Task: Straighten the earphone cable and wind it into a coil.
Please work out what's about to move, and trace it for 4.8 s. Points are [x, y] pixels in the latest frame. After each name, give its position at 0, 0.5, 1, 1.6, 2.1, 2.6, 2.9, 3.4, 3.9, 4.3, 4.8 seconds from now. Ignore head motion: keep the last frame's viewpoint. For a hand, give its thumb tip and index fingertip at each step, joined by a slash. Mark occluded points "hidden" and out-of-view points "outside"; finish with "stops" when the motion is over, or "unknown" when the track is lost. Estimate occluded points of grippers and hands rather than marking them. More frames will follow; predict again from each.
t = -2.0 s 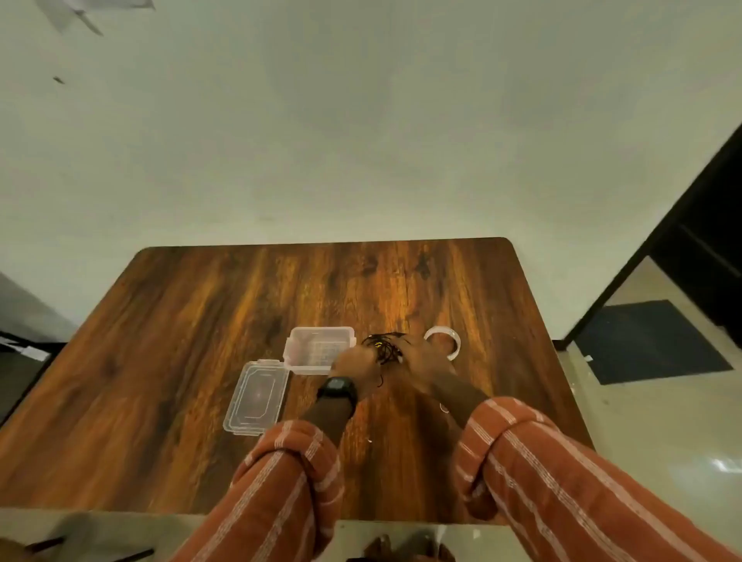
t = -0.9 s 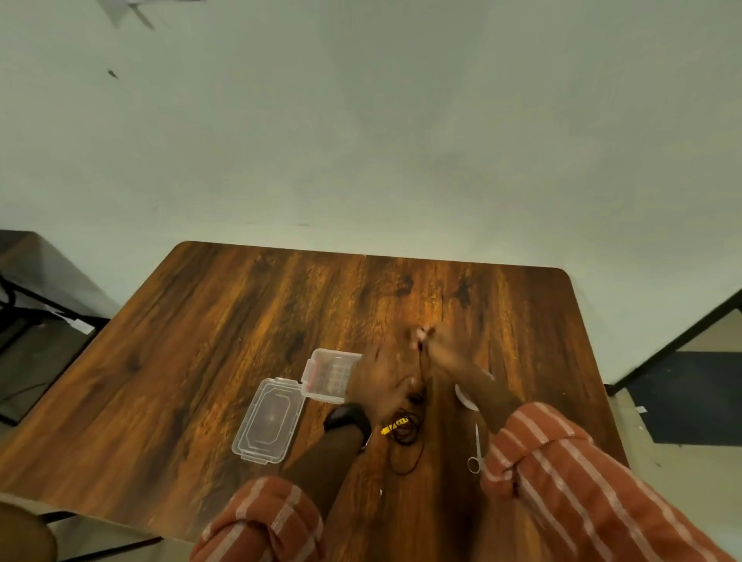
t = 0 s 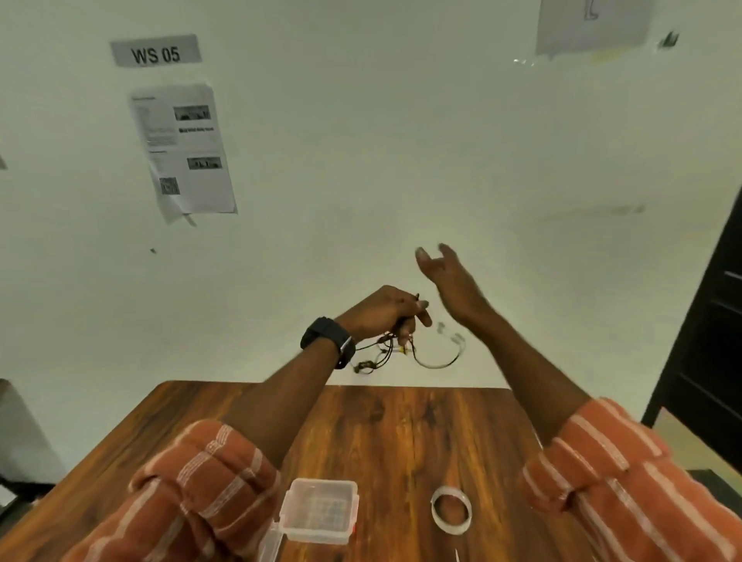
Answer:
black earphones with yellow tie: [392, 345] [377, 340] [355, 317] [354, 326] [416, 305] [380, 283] [380, 261] [384, 294] [393, 295] [377, 298] [420, 317]
left hand: [424, 303]/[425, 326] [357, 364]/[348, 370] [306, 322]/[311, 325] [373, 234]/[387, 242] [351, 287]/[371, 271] [353, 239]/[358, 255] [343, 274]/[355, 234] [373, 278]/[369, 211] [295, 244]/[292, 245] [220, 224]/[203, 234] [168, 325]/[168, 324]
right hand: [414, 251]/[432, 259] [476, 290]/[490, 304] [568, 284]/[585, 280] [476, 316]/[505, 332] [443, 270]/[444, 286] [451, 236]/[456, 235] [466, 239]/[468, 233] [379, 296]/[378, 259] [451, 298]/[450, 302] [478, 297]/[478, 301] [488, 293]/[473, 292]

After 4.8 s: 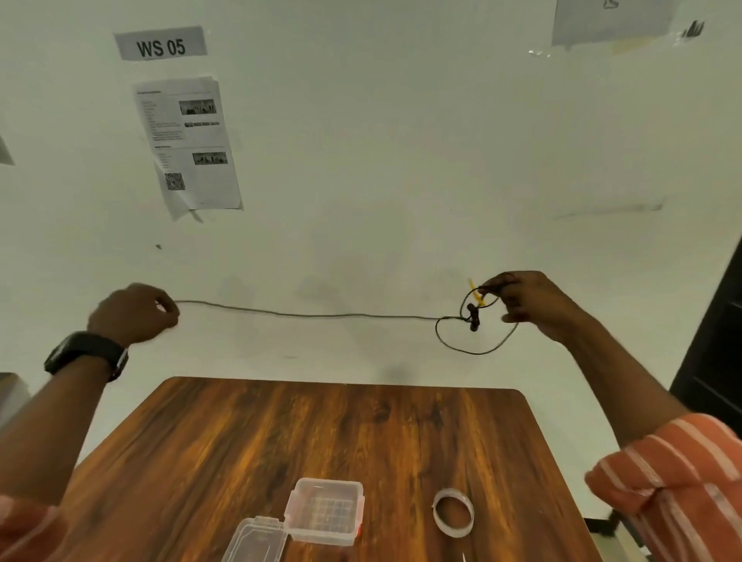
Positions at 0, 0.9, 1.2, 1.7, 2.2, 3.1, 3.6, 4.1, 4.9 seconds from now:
black earphones with yellow tie: [429, 317] [387, 281] [391, 300] [382, 316] [387, 348] [405, 356] [403, 335] [397, 350] [362, 371]
left hand: [172, 323]/[172, 322] [389, 280]/[395, 284] [381, 289]/[394, 295] [334, 298]/[348, 301] [364, 298]/[382, 306] [367, 339]/[369, 319] [397, 383]/[393, 366] [355, 352]/[360, 351] [227, 351]/[238, 354]
right hand: [500, 293]/[485, 292] [419, 244]/[417, 243] [462, 258]/[450, 255] [465, 295]/[467, 313] [389, 342]/[394, 321] [415, 326]/[413, 341] [420, 321]/[413, 328] [427, 322]/[404, 343] [486, 346]/[474, 338]

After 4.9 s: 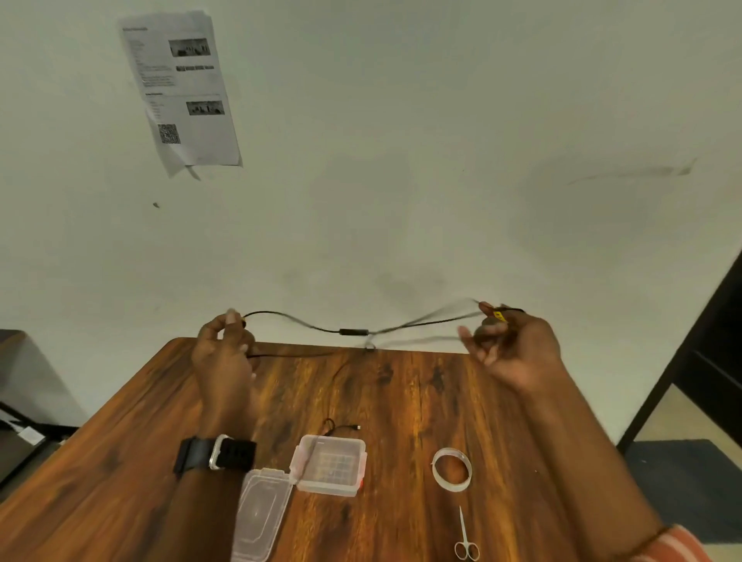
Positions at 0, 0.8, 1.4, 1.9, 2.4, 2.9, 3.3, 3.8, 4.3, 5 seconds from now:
black earphones with yellow tie: [369, 334] [379, 304] [347, 261] [363, 183] [369, 271] [392, 273] [455, 191] [442, 281] [361, 254] [366, 184]
left hand: [230, 310]/[240, 314] [333, 260]/[330, 259] [255, 188]/[239, 188] [199, 210]/[202, 220] [274, 157]/[298, 164] [394, 165]/[386, 180] [316, 264]/[320, 285] [322, 246]/[333, 264] [343, 164]/[355, 148] [338, 56]/[342, 25]
right hand: [497, 312]/[486, 303] [471, 272]/[462, 262] [549, 214]/[551, 223] [648, 139]/[654, 152] [539, 189]/[536, 184] [401, 156]/[410, 186] [515, 147]/[521, 169] [484, 195]/[487, 206] [378, 288]/[367, 297] [404, 246]/[386, 249]

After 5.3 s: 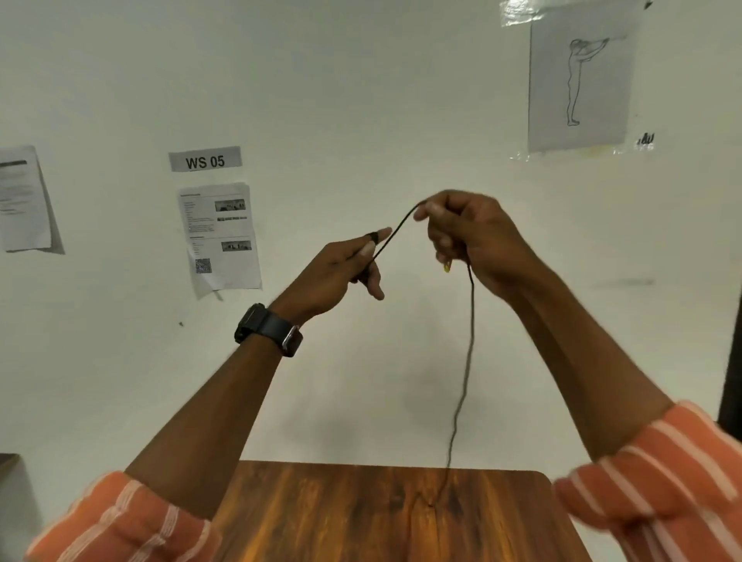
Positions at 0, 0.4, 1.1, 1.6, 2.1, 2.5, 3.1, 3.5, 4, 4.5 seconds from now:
black earphones with yellow tie: [388, 240] [381, 250] [388, 279] [397, 386] [370, 342] [393, 434] [370, 401] [406, 469] [390, 548] outside
left hand: [371, 243]/[392, 237] [362, 208]/[395, 196] [373, 259]/[419, 247] [402, 358]/[421, 375] [359, 309]/[378, 297] [402, 406]/[426, 427] [375, 372]/[388, 373] [398, 438]/[437, 450] [369, 516]/[397, 523] outside
right hand: [428, 209]/[417, 221] [391, 291]/[386, 297] [424, 234]/[416, 254] [435, 334]/[431, 355] [402, 436]/[392, 448] [449, 364]/[443, 391] [392, 464]/[389, 478] [418, 416]/[419, 426] [403, 541]/[407, 558] outside

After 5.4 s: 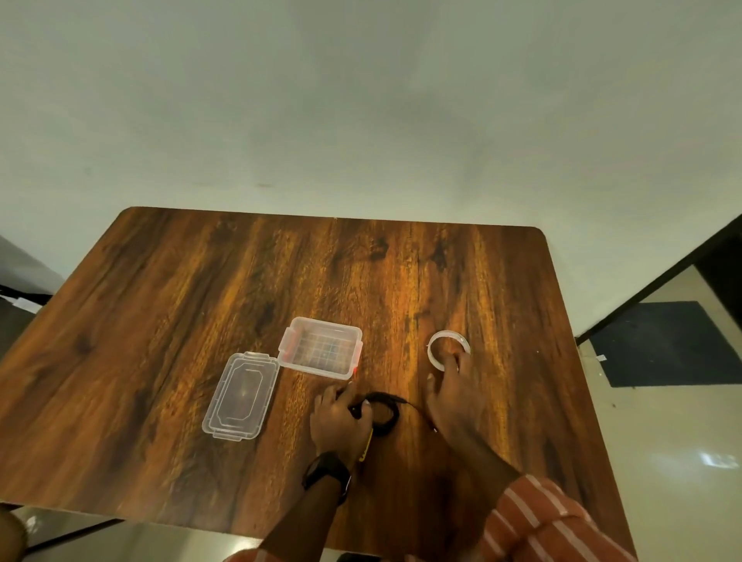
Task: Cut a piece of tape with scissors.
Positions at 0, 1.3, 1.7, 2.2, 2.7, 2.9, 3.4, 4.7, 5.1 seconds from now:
white tape roll: [449, 350] [394, 514] [442, 498] [395, 472] [388, 537] [378, 540] [369, 483] [334, 506] [338, 518]
small metal scissors: [463, 452] [463, 452] [463, 452] [463, 452] [460, 444] [476, 437] [501, 435] [403, 522] outside
left hand: [364, 402]/[355, 386] [332, 325]/[341, 322] [341, 327]/[345, 322] [342, 322]/[341, 321] [333, 310]/[337, 317] [337, 303]/[342, 308] [346, 265]/[347, 270] [346, 270]/[345, 266] [345, 264]/[350, 274]
right hand: [431, 377]/[442, 357] [422, 374]/[410, 384] [443, 377]/[427, 389] [449, 424]/[469, 411] [457, 430]/[452, 427] [464, 413]/[455, 406] [450, 339]/[443, 319] [408, 354]/[407, 343] [396, 374]/[410, 359]

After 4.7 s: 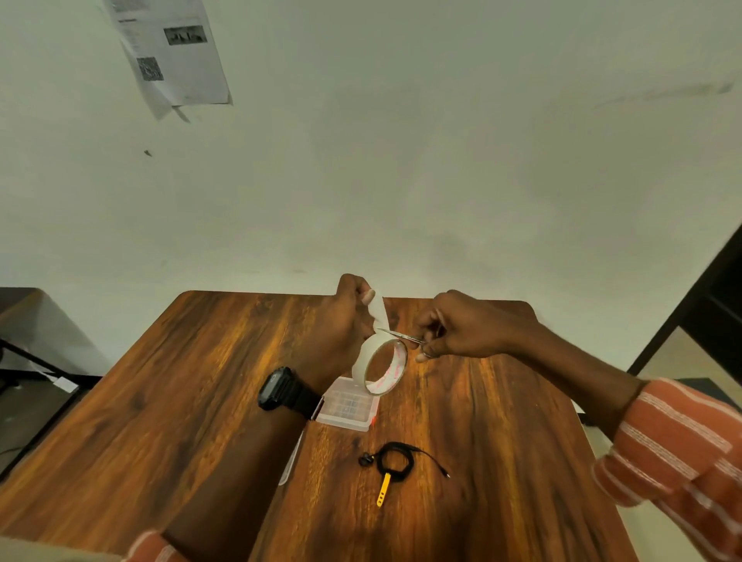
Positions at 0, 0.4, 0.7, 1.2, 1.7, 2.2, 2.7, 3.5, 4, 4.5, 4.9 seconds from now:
white tape roll: [380, 364] [382, 369] [387, 363] [381, 350] [373, 352] [376, 350] [375, 359] [398, 354] [400, 356] [400, 354] [397, 365]
small metal scissors: [407, 337] [405, 347] [391, 350] [384, 357] [387, 333] [376, 330] [391, 318] [408, 313] [408, 318] [431, 343] [425, 323]
left hand: [375, 302]/[373, 301] [373, 299]/[377, 302] [356, 298]/[359, 293] [353, 290]/[355, 292] [366, 288]/[365, 285] [362, 281]/[364, 283] [388, 300]/[385, 285] [399, 291]/[393, 287] [399, 291]/[397, 290] [382, 287]/[383, 291] [395, 309]/[395, 314]
right hand: [415, 360]/[414, 354] [407, 367]/[416, 362] [409, 365]/[409, 359] [385, 368]/[397, 369] [404, 360]/[417, 347] [410, 356]/[408, 349] [410, 348]/[420, 344] [425, 343]/[431, 340] [434, 348]/[431, 339] [437, 370]/[430, 350] [410, 343]/[427, 323]

